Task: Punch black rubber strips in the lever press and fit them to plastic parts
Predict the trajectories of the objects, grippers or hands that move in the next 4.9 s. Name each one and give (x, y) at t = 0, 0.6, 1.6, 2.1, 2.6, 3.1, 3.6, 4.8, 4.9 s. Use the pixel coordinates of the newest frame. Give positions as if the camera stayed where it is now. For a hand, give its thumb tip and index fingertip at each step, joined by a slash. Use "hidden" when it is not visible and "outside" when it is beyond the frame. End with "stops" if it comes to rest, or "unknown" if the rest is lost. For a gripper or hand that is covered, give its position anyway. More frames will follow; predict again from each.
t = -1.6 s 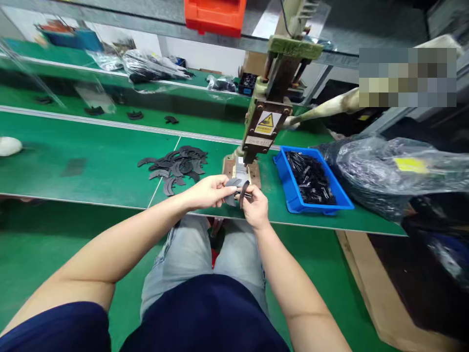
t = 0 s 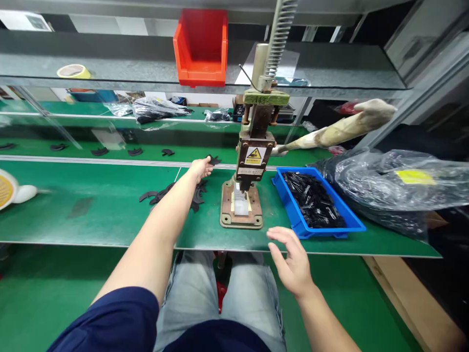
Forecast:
tape-wrapped press lever: (337, 132) (337, 132) (337, 132) (337, 132) (331, 137) (287, 186) stops
black rubber strip: hidden hidden (237, 242) (238, 235) (238, 197) stops
black curved plastic piece: hidden hidden hidden hidden hidden hidden (165, 216) (235, 200) (235, 201)
left hand: (211, 160)/(211, 166) (205, 212)/(204, 225) (235, 251)/(236, 238) (233, 237)/(233, 234) (231, 198)/(236, 197) (229, 200)/(234, 199) (171, 218)/(164, 213) (238, 193)/(231, 195) (239, 195)/(232, 196)
right hand: (271, 246)/(267, 236) (299, 208)/(302, 197) (246, 247)/(247, 225) (250, 240)/(253, 218) (333, 130)/(327, 123) (279, 213)/(287, 221) (280, 213)/(286, 217) (284, 215)/(287, 220) (284, 215)/(287, 220)

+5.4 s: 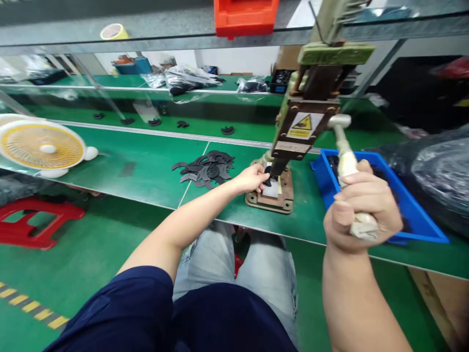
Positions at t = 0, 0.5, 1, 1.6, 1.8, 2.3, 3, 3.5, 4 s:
tape-wrapped press lever: (348, 166) (343, 165) (344, 163) (346, 167) (347, 167) (345, 166) (345, 167) (345, 165) (461, 81)
black curved plastic piece: hidden (176, 163) (177, 151) (237, 183) (244, 175) (255, 175) (260, 172) (258, 178) (248, 179)
left hand: (267, 176)/(265, 177) (177, 169)/(179, 160) (176, 155)/(177, 153) (239, 188)/(237, 184) (247, 178)/(240, 178) (258, 172)/(254, 175) (265, 174)/(254, 173) (266, 176)/(255, 176) (256, 172)/(242, 176)
right hand: (332, 200)/(337, 207) (334, 202)/(336, 206) (335, 200)/(336, 207) (336, 200)/(337, 208) (337, 200)/(337, 208) (335, 201)/(337, 208) (337, 200)/(338, 209) (334, 202)/(337, 210) (373, 153)/(421, 127)

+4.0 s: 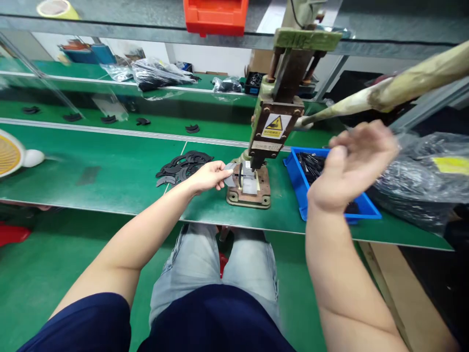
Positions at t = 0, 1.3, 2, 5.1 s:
black rubber strip: (246, 176) (239, 194) (218, 186) (216, 131)
black curved plastic piece: (241, 176) (238, 188) (219, 184) hidden
black curved plastic piece: (230, 177) (231, 196) (218, 188) hidden
left hand: (237, 170)/(224, 174) (232, 182)/(223, 185) (227, 178)/(216, 184) unknown
right hand: (335, 149)/(368, 128) (237, 197)/(234, 193) (253, 203)/(253, 192) (316, 189)/(318, 183)

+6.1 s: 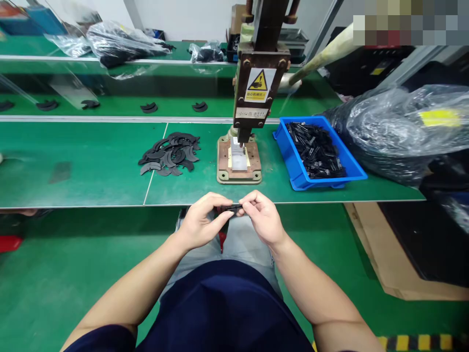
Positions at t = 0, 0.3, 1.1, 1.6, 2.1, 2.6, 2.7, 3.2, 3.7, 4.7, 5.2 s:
tape-wrapped press lever: (339, 47) (339, 47) (316, 111) (300, 117) (301, 119) (304, 118) (303, 118) (305, 121) (307, 120) (311, 120) (306, 120)
black rubber strip: (232, 207) (242, 180) (239, 151) stops
black curved plastic piece: hidden hidden hidden hidden (146, 162) (150, 159) (160, 157) (208, 168) (226, 153) (236, 151) (238, 151)
left hand: (231, 213)/(233, 205) (226, 182)/(228, 180) (233, 152)/(237, 153) (173, 157)/(173, 153) (153, 166)/(151, 162) (157, 161)/(158, 158) (165, 162)/(165, 155) (208, 170)/(206, 166) (231, 145)/(221, 153) (244, 151)/(239, 149) (187, 158)/(188, 152)
right hand: (242, 202)/(241, 204) (268, 173)/(262, 177) (311, 155)/(307, 150) (297, 162)/(294, 163) (304, 160)/(298, 162) (305, 159)/(298, 162) (305, 158)/(298, 162) (301, 161)/(297, 165) stops

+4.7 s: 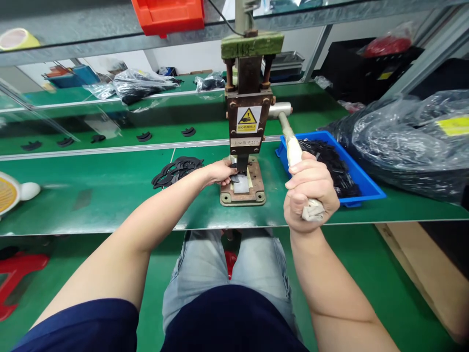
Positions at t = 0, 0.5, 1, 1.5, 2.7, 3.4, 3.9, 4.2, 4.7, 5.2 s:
black curved plastic piece: hidden (187, 179) (199, 179) (203, 187) (228, 174) (230, 171) (231, 173) (226, 166) (230, 171) (227, 176)
left hand: (244, 172)/(239, 170) (188, 183)/(190, 177) (199, 188)/(198, 183) (202, 193)/(204, 185) (233, 171)/(226, 174) (232, 169)/(225, 172) (237, 170)/(223, 174) (233, 166)/(224, 169) (233, 170)/(225, 172) (235, 172)/(225, 173)

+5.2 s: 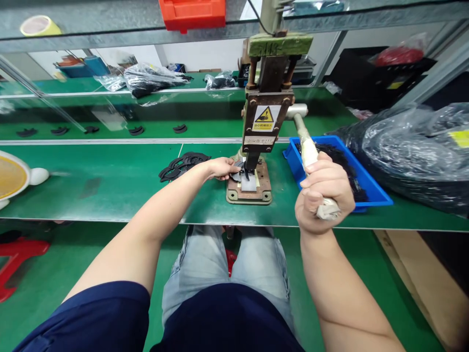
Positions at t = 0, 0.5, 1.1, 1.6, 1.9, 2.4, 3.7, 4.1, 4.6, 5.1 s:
tape-wrapped press lever: (309, 154) (374, 95) (393, 58) stops
black rubber strip: (249, 173) (246, 173) (240, 204) (243, 204) (241, 204) (242, 198) (205, 126) stops
black curved plastic piece: (246, 173) (244, 171) (240, 203) (239, 202) (235, 202) (239, 189) hidden hidden hidden hidden
black curved plastic piece: (236, 174) (234, 174) (226, 203) (226, 207) (224, 201) (234, 199) hidden hidden hidden hidden
black rubber strip: hidden hidden hidden hidden hidden hidden hidden (329, 182) (305, 178) (249, 202)
left hand: (244, 171)/(234, 171) (241, 169)/(233, 172) (236, 201)/(224, 202) (240, 203)/(229, 202) (236, 197)/(225, 197) (237, 195)/(227, 192) (170, 177)/(160, 168) (193, 187)/(179, 172) (197, 174)/(198, 177) (249, 206)/(253, 201)
right hand: (311, 191)/(309, 194) (376, 122)/(433, 33) (230, 208)/(236, 201) (235, 202)/(238, 202) (238, 205)/(236, 202) (240, 202)/(238, 201) (324, 194)/(329, 178) (328, 186)/(327, 181) (312, 179)/(313, 174) (255, 202)/(253, 198)

